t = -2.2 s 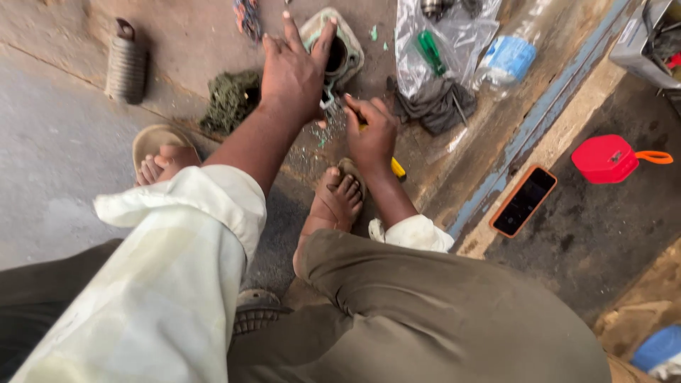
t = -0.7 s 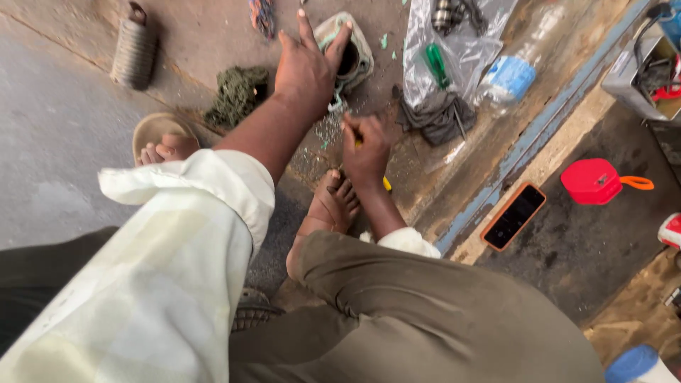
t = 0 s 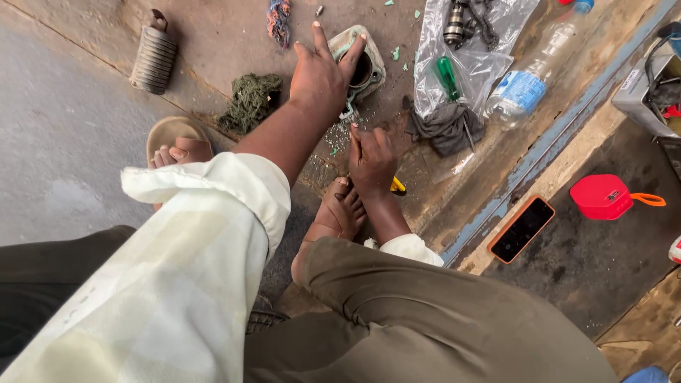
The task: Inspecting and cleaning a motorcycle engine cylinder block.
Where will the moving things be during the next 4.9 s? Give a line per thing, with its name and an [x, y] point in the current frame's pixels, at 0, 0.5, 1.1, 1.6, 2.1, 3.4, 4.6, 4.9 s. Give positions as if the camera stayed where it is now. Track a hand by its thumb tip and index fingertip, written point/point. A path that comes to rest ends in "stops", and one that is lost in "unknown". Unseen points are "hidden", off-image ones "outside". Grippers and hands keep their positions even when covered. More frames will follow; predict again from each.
yellow utility knife: [379, 165] [380, 168] [380, 169] [378, 166] [379, 166] [388, 154] [399, 148] [403, 143]
right hand: [351, 131]/[353, 129] [353, 131]/[356, 128] [351, 132]/[353, 130] [353, 133]/[356, 129] [351, 130]/[354, 129] [371, 124]/[373, 115] [371, 106]/[372, 100] [369, 102]/[372, 96]

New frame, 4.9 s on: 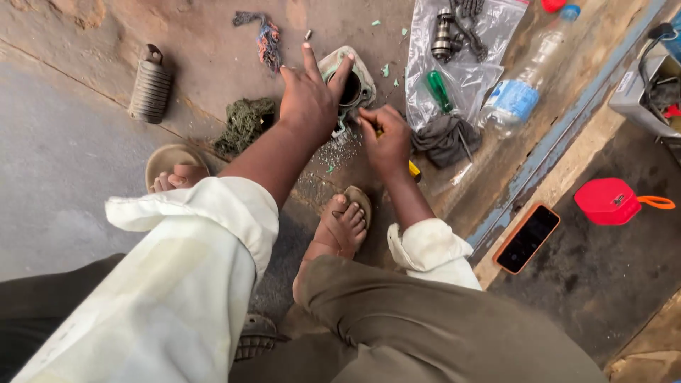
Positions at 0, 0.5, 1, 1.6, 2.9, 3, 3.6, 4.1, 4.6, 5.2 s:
left hand: [330, 102]/[348, 44] [322, 106]/[342, 39] [321, 93]/[344, 30] [329, 98]/[349, 38] [323, 108]/[343, 47] [320, 107]/[342, 45] [322, 132]/[344, 45] [323, 132]/[346, 50] [321, 130]/[346, 42] [326, 132]/[348, 48]
right hand: [357, 109]/[360, 103] [356, 118]/[357, 115] [355, 116]/[358, 113] [354, 116]/[356, 113] [358, 114]/[362, 109] [354, 118]/[359, 114] [362, 121]/[365, 115] [354, 125]/[357, 118] [358, 118]/[362, 114] [359, 114]/[362, 111]

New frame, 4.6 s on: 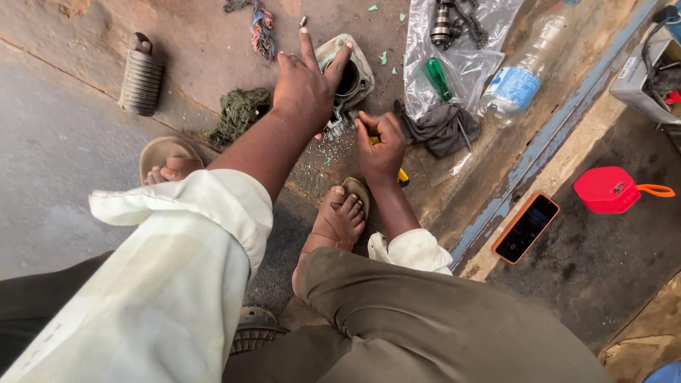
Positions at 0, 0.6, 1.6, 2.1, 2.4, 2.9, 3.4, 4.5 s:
yellow utility knife: [384, 154] [390, 149] [389, 150] [388, 146] [395, 147] [395, 145] [393, 150] [380, 173]
left hand: [318, 127]/[341, 35] [324, 129]/[343, 41] [318, 120]/[344, 26] [318, 123]/[342, 28] [331, 115]/[350, 28] [324, 112]/[347, 37] [325, 109]/[344, 42] [320, 115]/[345, 29]
right hand: [355, 114]/[359, 110] [357, 109]/[360, 106] [362, 108]/[364, 104] [364, 110]/[368, 107] [366, 102]/[367, 94] [358, 127]/[357, 114] [357, 125]/[356, 117] [353, 137]/[354, 130]

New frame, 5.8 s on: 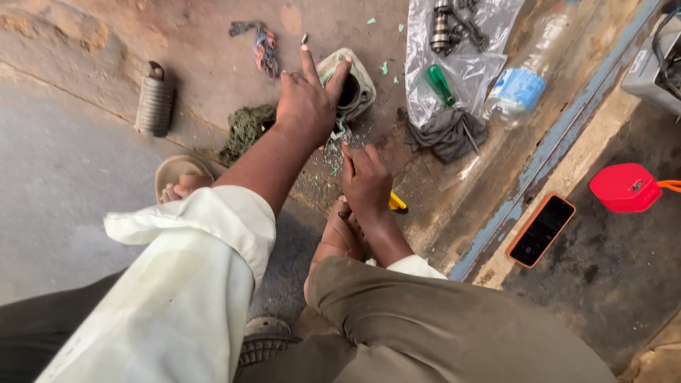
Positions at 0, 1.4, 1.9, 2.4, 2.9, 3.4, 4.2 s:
yellow utility knife: [378, 183] [388, 163] [387, 148] [392, 148] [397, 147] [394, 152] [377, 164]
left hand: [322, 136]/[339, 54] [324, 137]/[338, 44] [323, 140]/[344, 48] [323, 103]/[336, 50] [329, 108]/[343, 58] stops
right hand: [342, 145]/[344, 139] [360, 130]/[360, 125] [352, 116]/[355, 114] [361, 116]/[363, 115] [367, 109]/[369, 104] [358, 121]/[359, 112] [348, 136]/[351, 130]

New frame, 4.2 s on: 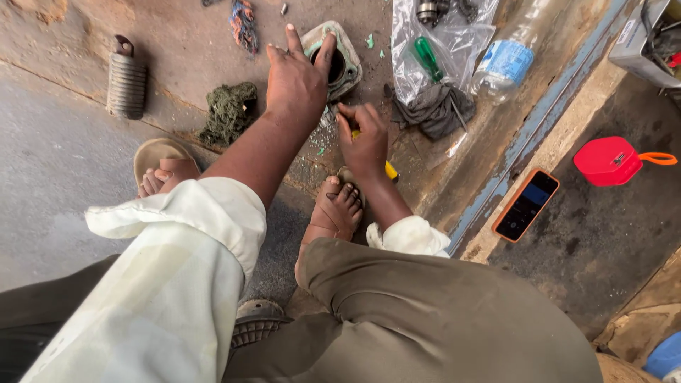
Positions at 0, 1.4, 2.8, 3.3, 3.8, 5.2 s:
left hand: [314, 93]/[327, 30] [311, 122]/[329, 32] [309, 118]/[329, 23] [313, 124]/[331, 31] [313, 128]/[329, 32] [316, 115]/[332, 31]
right hand: [338, 120]/[341, 113] [344, 113]/[344, 99] [346, 114]/[345, 104] [342, 115]/[343, 102] [342, 111]/[342, 99] [343, 116]/[346, 110]

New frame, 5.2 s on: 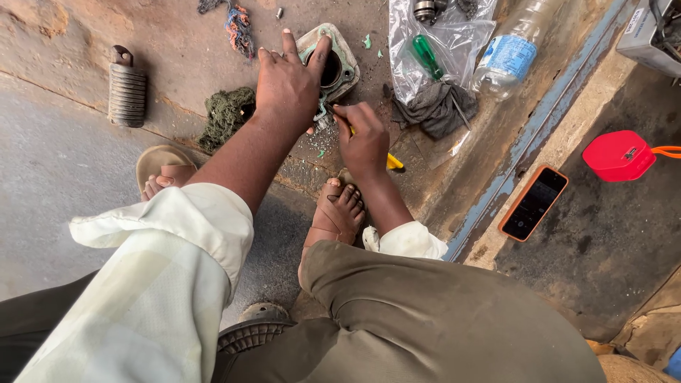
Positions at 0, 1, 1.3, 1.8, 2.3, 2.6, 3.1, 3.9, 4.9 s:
yellow utility knife: [370, 144] [376, 144] [376, 140] [363, 133] [369, 146] [384, 135] [373, 137] [378, 145] [371, 144]
left hand: [311, 116]/[321, 30] [311, 130]/[322, 30] [310, 127]/[321, 31] [312, 108]/[325, 31] [307, 126]/[319, 30] [306, 122]/[319, 31] [304, 124]/[321, 29] [309, 121]/[324, 34] [313, 125]/[325, 32]
right hand: [337, 115]/[340, 109] [341, 114]/[341, 105] [339, 111]/[341, 105] [334, 110]/[336, 109] [335, 116]/[337, 112] [349, 101]/[352, 99] [345, 103]/[349, 101] [341, 119]/[341, 113] [342, 111]/[343, 104]

